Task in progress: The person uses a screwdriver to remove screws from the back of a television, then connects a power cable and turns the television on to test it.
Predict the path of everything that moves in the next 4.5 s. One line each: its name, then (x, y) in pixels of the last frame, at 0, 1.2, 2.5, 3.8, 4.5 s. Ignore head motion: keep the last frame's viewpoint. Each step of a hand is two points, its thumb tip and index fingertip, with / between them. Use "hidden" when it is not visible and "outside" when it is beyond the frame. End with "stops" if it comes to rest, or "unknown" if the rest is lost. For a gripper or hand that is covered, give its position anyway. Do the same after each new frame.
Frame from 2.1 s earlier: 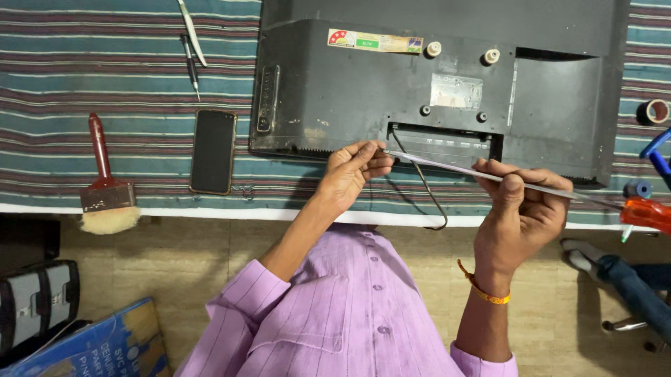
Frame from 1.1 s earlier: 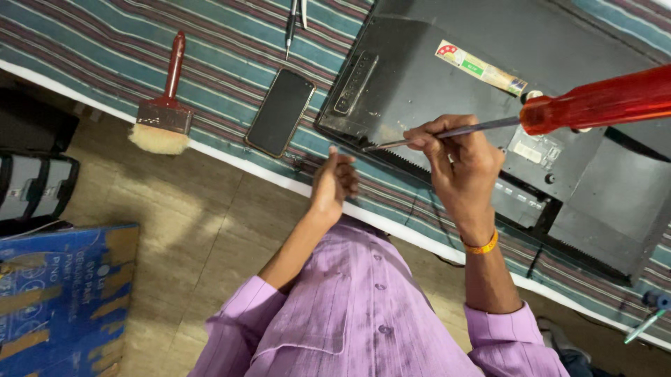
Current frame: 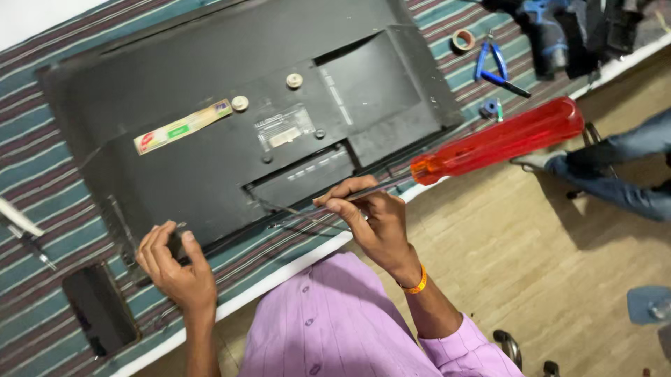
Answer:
long red-handled screwdriver: (419, 172) (542, 135) (166, 251) (125, 225) (2, 185)
left hand: (187, 235)/(173, 227) (227, 207)/(203, 195) (228, 327)/(217, 319) (178, 314)/(167, 309) (134, 315)/(131, 311)
right hand: (334, 201)/(335, 195) (466, 146)/(470, 147) (154, 298)/(158, 292) (85, 261)/(106, 257) outside/(8, 218)

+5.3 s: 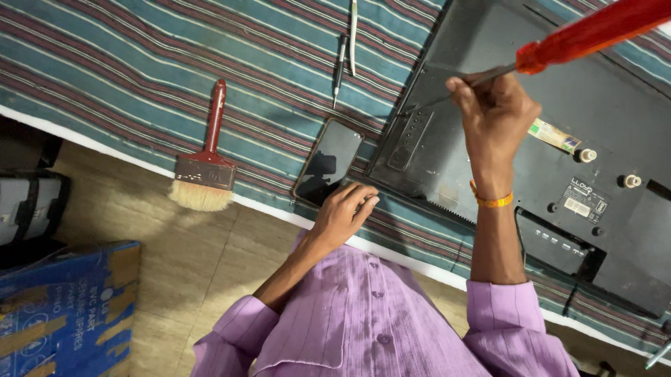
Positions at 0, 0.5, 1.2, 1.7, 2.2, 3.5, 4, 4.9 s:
long red-handled screwdriver: (521, 64) (511, 45) (510, 56) (510, 64) (511, 61) (476, 107) hidden hidden
black television power cable: (522, 246) (522, 246) (522, 246) (522, 246) (522, 246) (522, 246) (522, 246) (529, 300)
left hand: (377, 200)/(375, 193) (377, 193)/(376, 185) (381, 189)/(380, 180) (387, 190)/(386, 181) (387, 188)/(386, 180) (383, 180)/(384, 171) unknown
right hand: (458, 78)/(466, 79) (459, 70)/(465, 71) (460, 72)/(474, 77) (459, 75)/(474, 76) (463, 87)/(476, 65) (446, 144)/(457, 129) (617, 334)/(595, 291) (572, 362)/(573, 340)

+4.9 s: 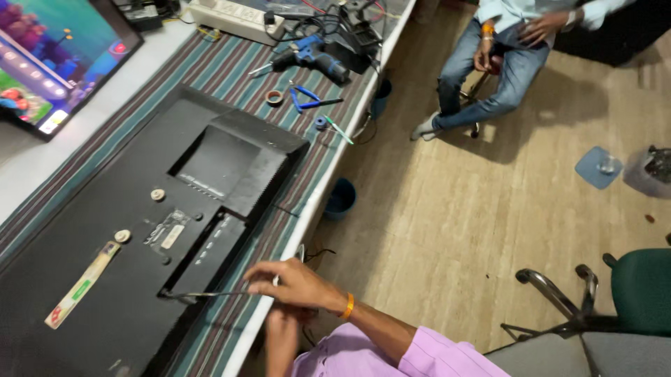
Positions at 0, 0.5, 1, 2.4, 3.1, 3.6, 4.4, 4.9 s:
black television power cable: (236, 293) (283, 267) (286, 197) (255, 142) (220, 85) (145, 126) (194, 129) (224, 140)
left hand: (294, 302)/(303, 304) (262, 259)/(283, 262) (343, 258)/(339, 246) (187, 106)/(207, 99) (121, 107)/(143, 94) outside (158, 141)/(171, 142) (212, 156)/(224, 149)
right hand: (258, 288)/(252, 274) (352, 289)/(345, 252) (361, 250)/(356, 262) (411, 153)/(413, 149) (391, 56)/(391, 64) (343, 39)/(347, 40) outside outside

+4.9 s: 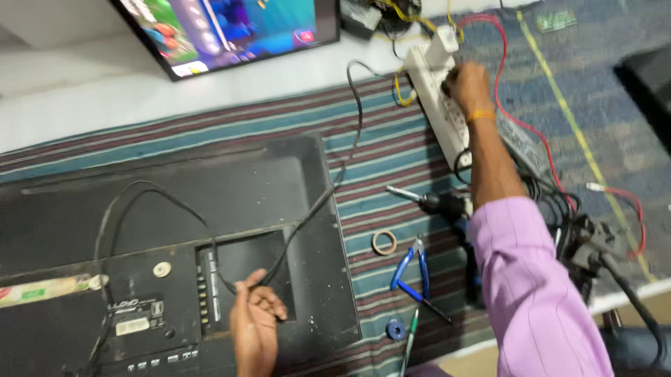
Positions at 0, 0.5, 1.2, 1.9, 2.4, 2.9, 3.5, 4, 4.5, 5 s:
black flat-screen television: (152, 262) (152, 262) (152, 262) (163, 281) (178, 267) (179, 262) (141, 189) (59, 122) (60, 101) (63, 87)
black television power cable: (283, 251) (308, 143) stops
left hand: (240, 284)/(265, 274) (262, 325)/(286, 322) outside outside outside outside outside outside outside outside
right hand: (447, 71)/(453, 68) (346, 244)/(346, 231) outside/(202, 353) (227, 363)/(232, 320) (328, 313)/(348, 302) (363, 291)/(377, 297) (394, 207)/(400, 209) outside outside (62, 305)/(74, 262)

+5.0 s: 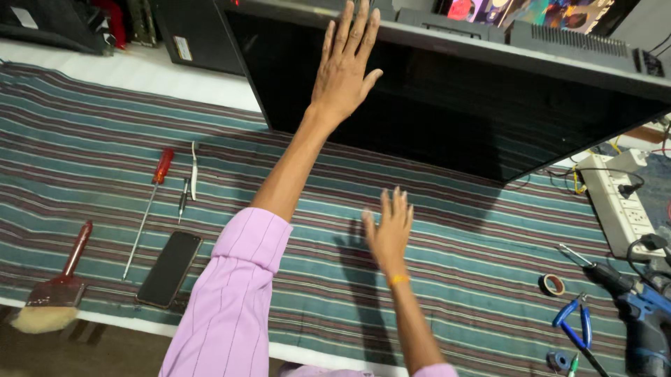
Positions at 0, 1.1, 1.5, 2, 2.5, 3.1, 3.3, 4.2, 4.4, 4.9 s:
left hand: (382, 68)/(377, 12) (377, 82)/(367, 21) (276, 26)/(261, 13) outside/(216, 2) outside outside outside outside outside outside
right hand: (365, 211)/(385, 189) (396, 96)/(441, 45) (397, 95)/(439, 41) (392, 95)/(438, 43) stops

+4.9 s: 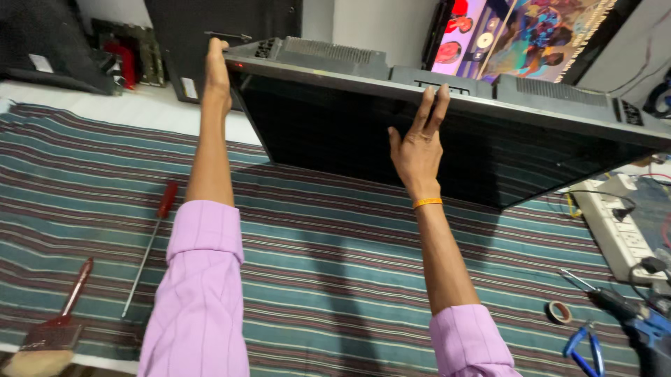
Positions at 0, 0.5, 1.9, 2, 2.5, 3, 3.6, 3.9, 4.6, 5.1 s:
black flat-screen television: (421, 131) (418, 130) (418, 126) (418, 124) (413, 125) (415, 128) (403, 124) (407, 123) (410, 131) (413, 136)
left hand: (223, 25)/(241, 36) (221, 23)/(232, 27) (209, 16)/(238, 28) (206, 17)/(230, 30) (388, 85)/(387, 52) (387, 79)/(386, 55) (384, 73)/(385, 56) (386, 71)/(387, 46) unknown
right hand: (392, 129)/(435, 87) (391, 129)/(432, 89) (391, 127)/(431, 82) (393, 125)/(432, 80) (402, 123)/(433, 72) (422, 282)/(428, 271) (453, 371)/(462, 363) (454, 370)/(462, 361) (455, 370)/(461, 361) (458, 351)/(462, 347)

